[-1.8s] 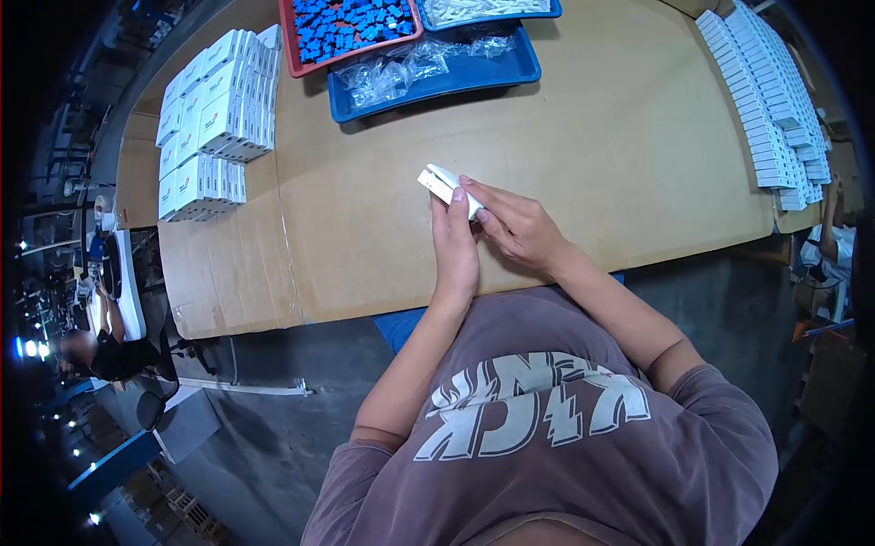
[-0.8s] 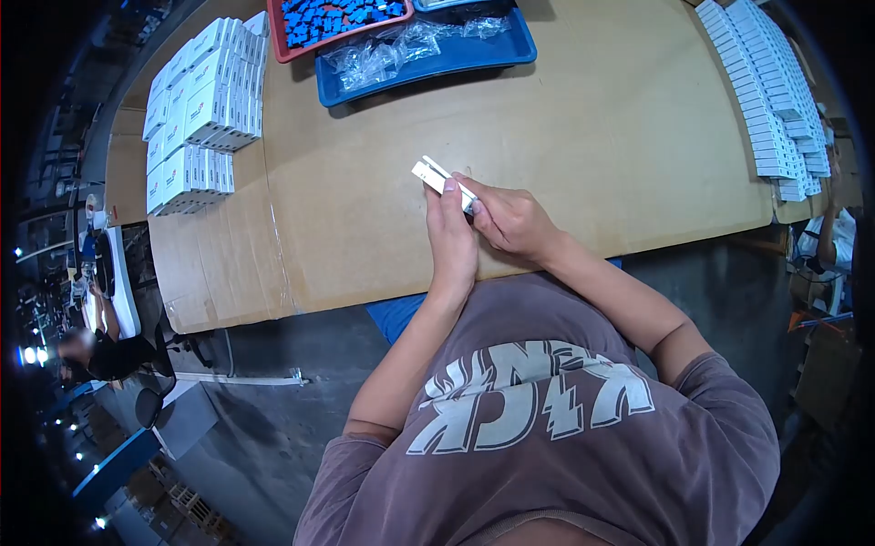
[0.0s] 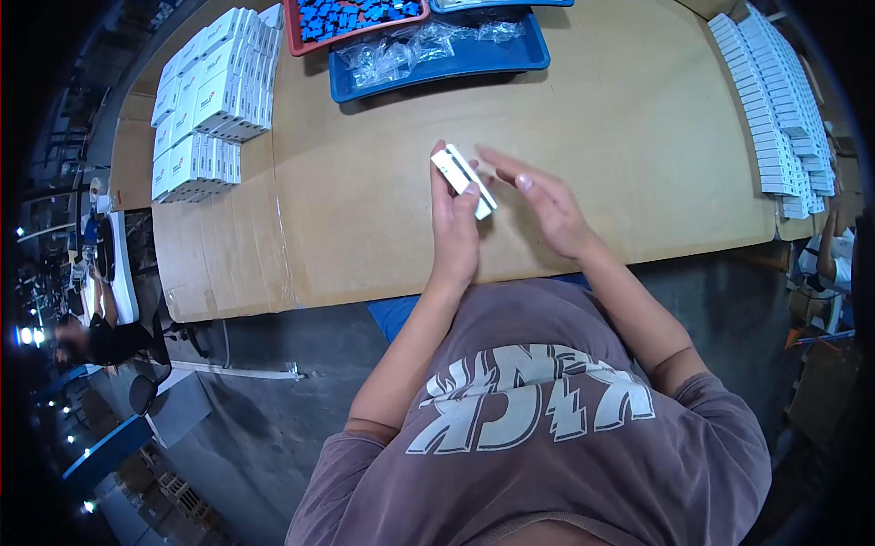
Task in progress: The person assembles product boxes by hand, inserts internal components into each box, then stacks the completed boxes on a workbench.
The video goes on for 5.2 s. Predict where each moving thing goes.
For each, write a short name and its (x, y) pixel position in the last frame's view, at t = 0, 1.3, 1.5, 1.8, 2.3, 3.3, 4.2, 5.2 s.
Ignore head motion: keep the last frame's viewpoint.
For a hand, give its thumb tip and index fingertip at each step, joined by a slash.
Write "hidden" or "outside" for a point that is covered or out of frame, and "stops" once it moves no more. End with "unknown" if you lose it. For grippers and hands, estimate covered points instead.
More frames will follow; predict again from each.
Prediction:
white plastic box base: (458, 184) (451, 187) (442, 193) (449, 195) (460, 187) (452, 196) (471, 202) (448, 176)
white plastic box lid: (472, 177) (466, 177) (455, 185) (467, 192) (477, 189) (469, 189) (486, 198) (463, 180)
left hand: (474, 187)/(454, 152) (432, 179)/(440, 140) (404, 189)/(424, 135) (420, 208)/(445, 134) (454, 210)/(445, 139) (444, 221)/(442, 156) (442, 172)/(490, 163) (456, 188)/(434, 141)
right hand: (511, 180)/(486, 160) (475, 202)/(473, 160) (498, 165)/(479, 154) (503, 169)/(465, 184) (492, 168)/(465, 180) (469, 200)/(456, 170) (477, 236)/(469, 165) (490, 164)/(483, 150)

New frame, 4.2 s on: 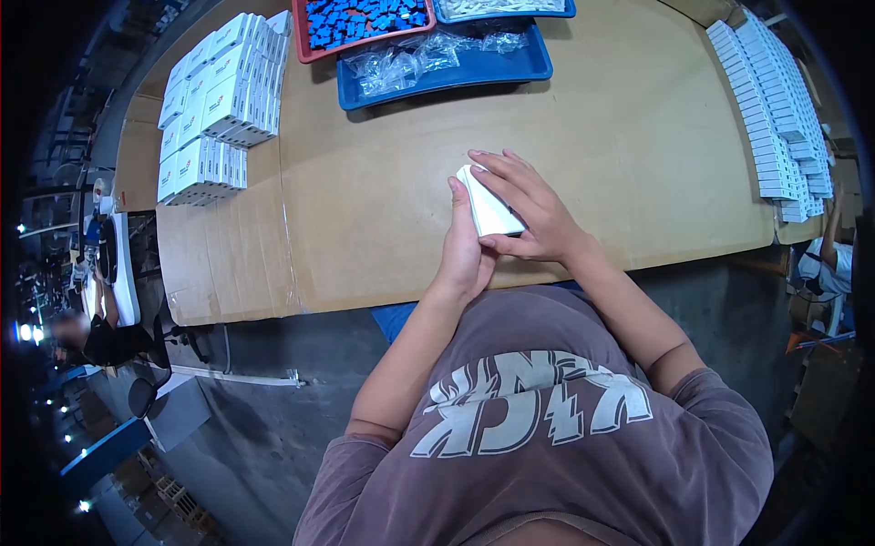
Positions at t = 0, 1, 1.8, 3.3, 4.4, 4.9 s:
white plastic box base: (477, 209) (455, 183) (455, 204) (474, 207) (443, 152) (440, 153)
white plastic box lid: (492, 205) (472, 185) (468, 195) (496, 187) (502, 137) (503, 139)
left hand: (449, 179)/(495, 171) (464, 195)/(441, 149) (451, 229)/(441, 164) (442, 181)/(485, 173) (473, 210)/(462, 175) (468, 207)/(456, 176)
right hand: (483, 241)/(475, 172) (496, 172)/(488, 158) (463, 209)/(453, 177) (496, 219)/(495, 148) (504, 151)/(513, 124) (483, 75)/(519, 49)

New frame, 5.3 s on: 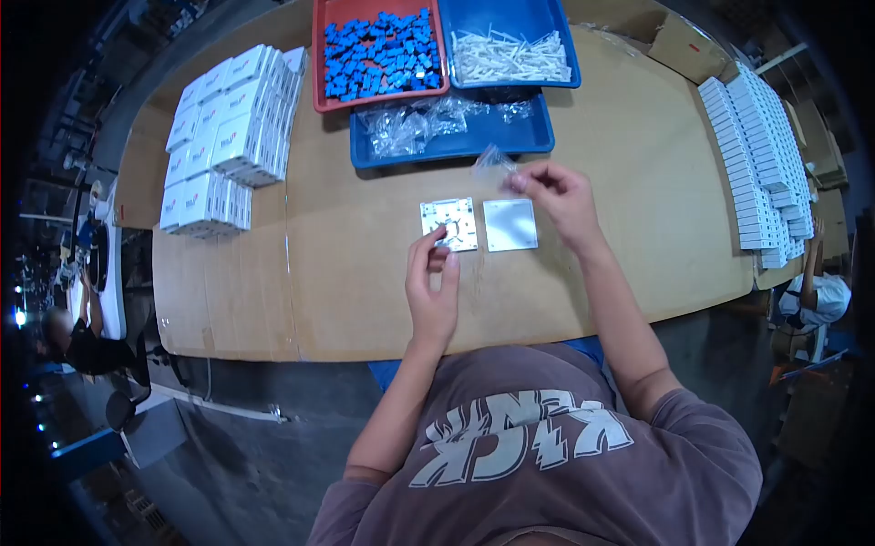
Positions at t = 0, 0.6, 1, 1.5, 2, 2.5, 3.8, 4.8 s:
small clear plastic bag: (494, 168) (475, 236) (478, 238) (468, 248) (471, 253) (477, 248) (472, 252) (468, 273)
left hand: (451, 254)/(443, 231) (458, 230)/(475, 227) (459, 239)/(465, 230) (461, 242)/(461, 242) (467, 251)/(466, 250) (472, 256)/(467, 251) (458, 243)/(466, 240) (485, 281)/(475, 252)
right hand: (518, 182)/(513, 182) (491, 234)/(483, 235) (497, 234)/(489, 240) (475, 249)/(470, 237) (476, 249)/(468, 243) (484, 242)/(476, 241) (485, 254)/(481, 250) (484, 261)/(476, 259)

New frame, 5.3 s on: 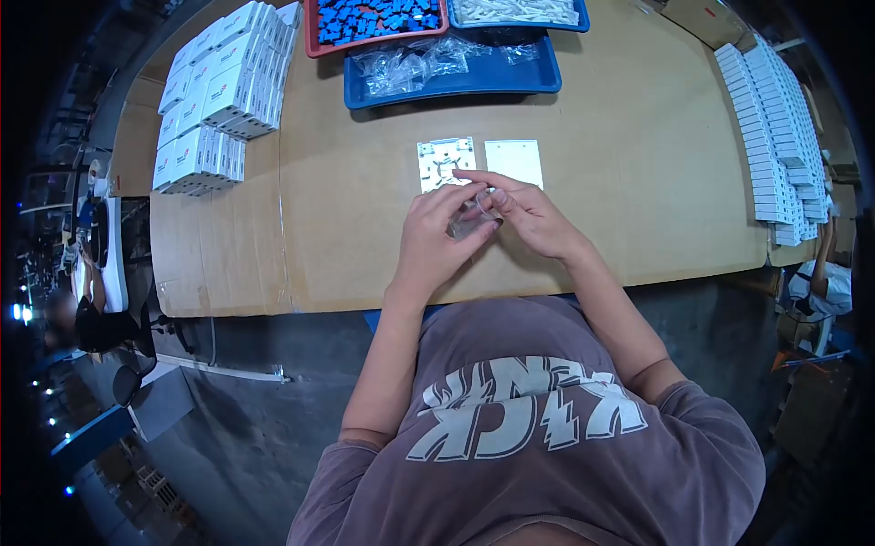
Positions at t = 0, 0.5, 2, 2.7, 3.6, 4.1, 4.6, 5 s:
small metal screw: hidden hidden hidden (509, 78) (482, 207) hidden hidden hidden
left hand: (491, 227)/(482, 189) (486, 215)/(489, 197) (453, 199)/(492, 201) (449, 198)/(491, 204) (466, 203)/(494, 208) (459, 207)/(488, 201) (452, 196)/(496, 202) (454, 196)/(497, 201)
right hand: (489, 194)/(461, 194) (508, 171)/(478, 177) outside (511, 89)/(514, 84) (494, 209)/(487, 213) (466, 213)/(469, 228) (501, 105)/(494, 110) (531, 10)/(534, 6)

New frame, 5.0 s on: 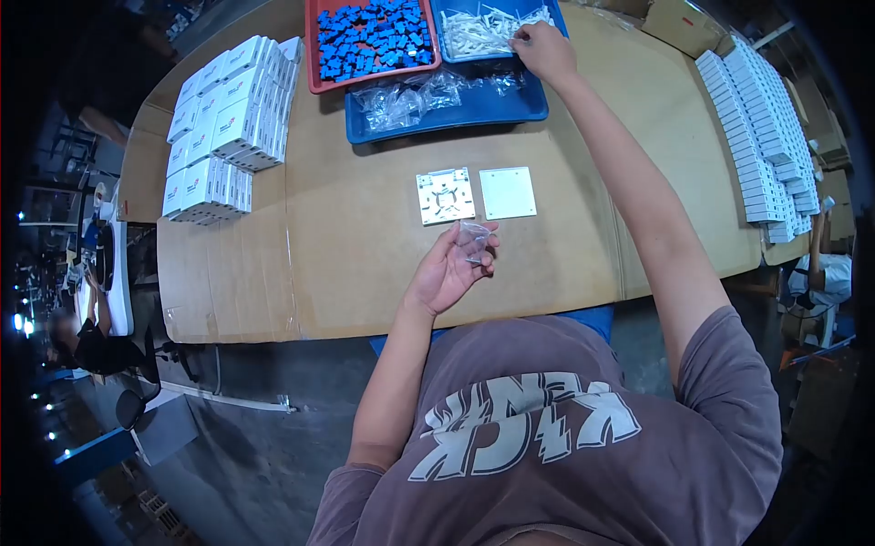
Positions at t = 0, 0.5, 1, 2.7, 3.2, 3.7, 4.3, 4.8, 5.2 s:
white wall plug: hidden (495, 55) (480, 227) (470, 256) stops
right hand: (517, 41)/(519, 37) (508, 61)/(503, 55) (493, 225)/(490, 221) (508, 40)/(501, 33) (494, 22)/(490, 18) (501, 12)/(500, 12) (491, 225)/(486, 222) (478, 239)/(480, 242) (461, 233)/(469, 241)

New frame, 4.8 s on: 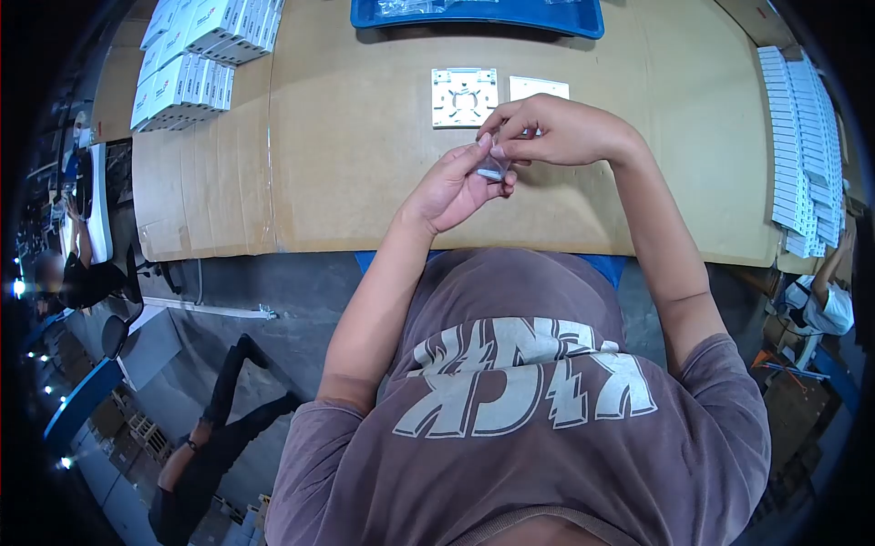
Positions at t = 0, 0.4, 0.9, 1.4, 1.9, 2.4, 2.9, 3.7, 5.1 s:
white wall plug: hidden hidden hidden hidden outside (550, 50) (510, 141) hidden hidden
right hand: (504, 154)/(504, 158) (484, 143)/(489, 155) outside outside outside (565, 56)/(558, 50) (528, 142)/(524, 136) (498, 149)/(499, 160) outside

